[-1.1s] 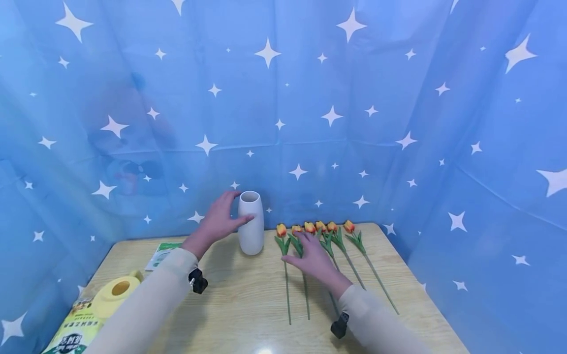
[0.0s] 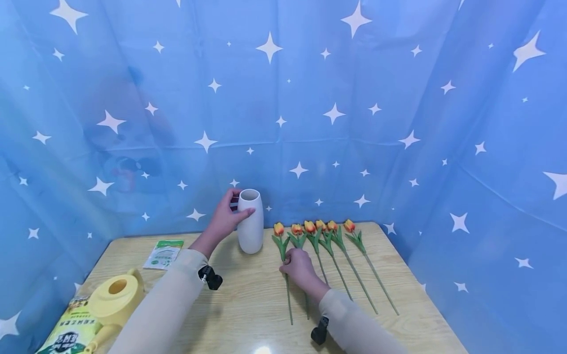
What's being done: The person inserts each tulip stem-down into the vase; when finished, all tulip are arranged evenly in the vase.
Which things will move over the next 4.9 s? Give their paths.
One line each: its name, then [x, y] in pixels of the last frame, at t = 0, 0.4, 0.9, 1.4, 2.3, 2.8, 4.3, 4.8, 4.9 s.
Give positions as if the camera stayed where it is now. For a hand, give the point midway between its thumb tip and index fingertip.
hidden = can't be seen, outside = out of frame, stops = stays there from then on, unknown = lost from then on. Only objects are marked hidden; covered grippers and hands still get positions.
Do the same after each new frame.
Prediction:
yellow-orange tulip: [283, 255] [281, 253] [282, 243] [289, 221] [322, 178] [323, 152] [251, 176] [246, 197] [246, 196]
right hand: [289, 264] [289, 263] [290, 254] [294, 233] [316, 185] [314, 160] [258, 181] stops

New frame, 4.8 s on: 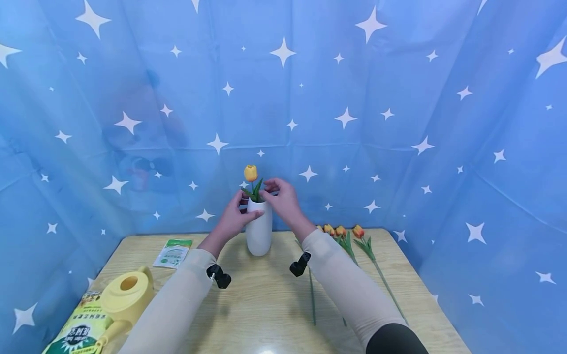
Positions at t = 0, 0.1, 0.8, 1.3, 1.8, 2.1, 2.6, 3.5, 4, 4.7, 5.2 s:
yellow-orange tulip: [310, 273] [310, 273] [310, 273] [310, 273] [310, 273] [310, 273] [310, 273] [307, 251] [304, 246] [310, 224] [318, 220]
right hand: [268, 187] [269, 188] [285, 192] [304, 219] [314, 243] [317, 252] [316, 263] [316, 269] [315, 264] [319, 246] [319, 240]

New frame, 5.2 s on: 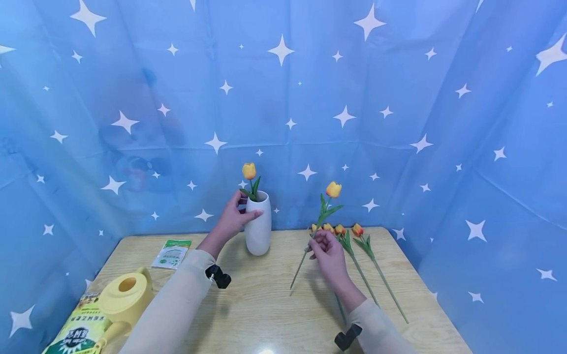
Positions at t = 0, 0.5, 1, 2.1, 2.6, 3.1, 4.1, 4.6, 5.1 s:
yellow-orange tulip: [321, 220] [327, 215] [329, 203] [335, 167] [317, 154] [296, 157] [264, 176] [259, 196] [259, 197]
right hand: [318, 239] [320, 230] [318, 218] [321, 173] [306, 164] [290, 169] [270, 190] [269, 190] [276, 192]

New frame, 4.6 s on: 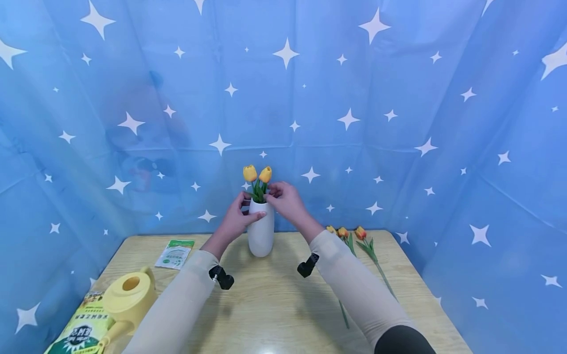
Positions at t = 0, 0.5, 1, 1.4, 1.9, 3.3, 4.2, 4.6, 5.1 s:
yellow-orange tulip: [328, 260] [328, 260] [328, 260] [328, 260] [328, 260] [328, 260] [328, 255] [327, 253] [332, 242]
right hand: [272, 191] [280, 194] [297, 204] [309, 222] [323, 245] [336, 267] [337, 268] [338, 268] [338, 262]

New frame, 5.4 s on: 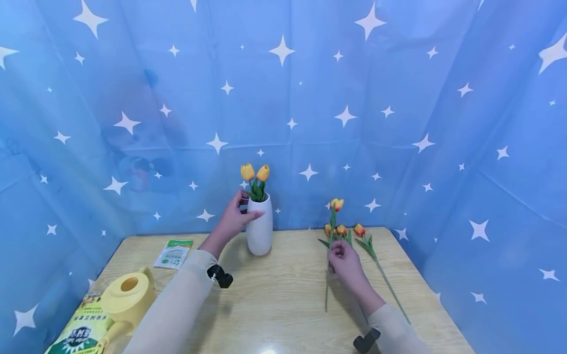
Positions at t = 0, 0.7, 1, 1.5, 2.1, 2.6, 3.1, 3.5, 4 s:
yellow-orange tulip: [333, 229] [339, 220] [342, 216] [344, 201] [347, 170] [340, 149] [308, 144] [291, 156] [282, 166]
right hand: [337, 251] [335, 238] [334, 232] [333, 213] [335, 179] [325, 161] [301, 161] [289, 171] [281, 182]

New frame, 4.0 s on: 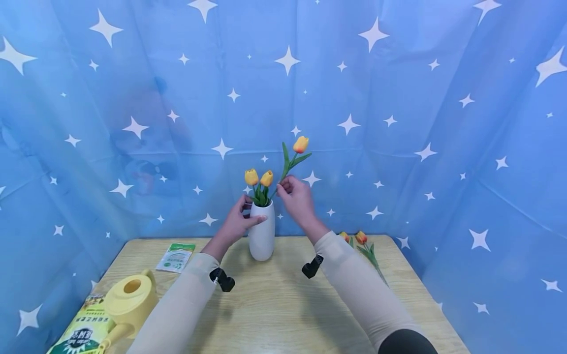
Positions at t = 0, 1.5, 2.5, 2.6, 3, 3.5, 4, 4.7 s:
yellow-orange tulip: [286, 171] [267, 201] stops
right hand: [284, 187] [281, 199] [318, 224] [323, 231] [338, 246] [349, 264] [351, 269] [351, 270]

